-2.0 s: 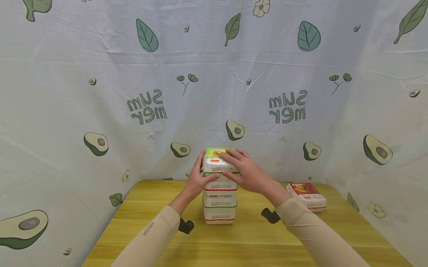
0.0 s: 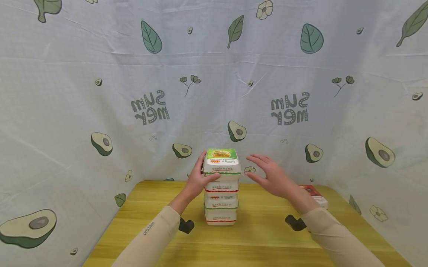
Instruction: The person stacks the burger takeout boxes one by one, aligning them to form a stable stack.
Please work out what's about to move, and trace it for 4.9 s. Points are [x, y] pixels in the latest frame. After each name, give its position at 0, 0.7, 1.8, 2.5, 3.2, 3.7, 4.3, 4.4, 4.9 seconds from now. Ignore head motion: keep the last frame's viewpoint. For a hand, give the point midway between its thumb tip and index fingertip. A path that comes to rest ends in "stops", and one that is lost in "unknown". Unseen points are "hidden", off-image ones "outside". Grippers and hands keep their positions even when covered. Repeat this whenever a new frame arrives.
red-topped white burger box: [314, 197] [314, 197] [314, 197] [314, 197] [314, 197] [314, 197] [314, 197] [314, 197] [305, 201]
right hand: [255, 167] [273, 173] [293, 182] [303, 189] [311, 196] [314, 199] [315, 204] stops

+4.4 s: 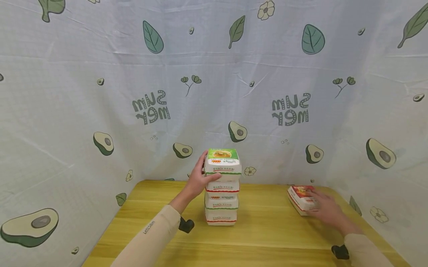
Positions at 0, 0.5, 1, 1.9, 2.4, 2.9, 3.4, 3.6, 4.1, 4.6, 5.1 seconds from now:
red-topped white burger box: [307, 200] [307, 201] [307, 201] [308, 201] [308, 200] [307, 197] [305, 192] [303, 191] [297, 187] [291, 181] [285, 176]
right hand: [315, 204] [317, 206] [317, 206] [317, 205] [318, 205] [316, 201] [314, 197] [312, 195] [307, 191] [301, 186] [296, 181]

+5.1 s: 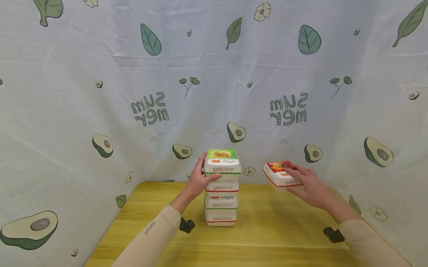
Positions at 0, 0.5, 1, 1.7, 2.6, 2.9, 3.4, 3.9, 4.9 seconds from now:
red-topped white burger box: [283, 176] [279, 172] [274, 169] [266, 158] [256, 145] [253, 143] [249, 145] [243, 145] [238, 147]
right hand: [294, 181] [291, 177] [287, 173] [278, 163] [268, 149] [265, 147] [260, 147] [254, 149] [248, 149]

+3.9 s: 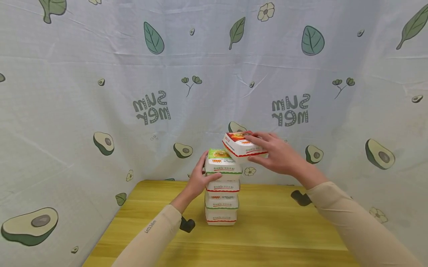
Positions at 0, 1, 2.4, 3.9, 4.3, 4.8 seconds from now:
red-topped white burger box: [245, 146] [239, 147] [233, 147] [226, 145] stops
right hand: [256, 150] [249, 150] [244, 149] [234, 147] stops

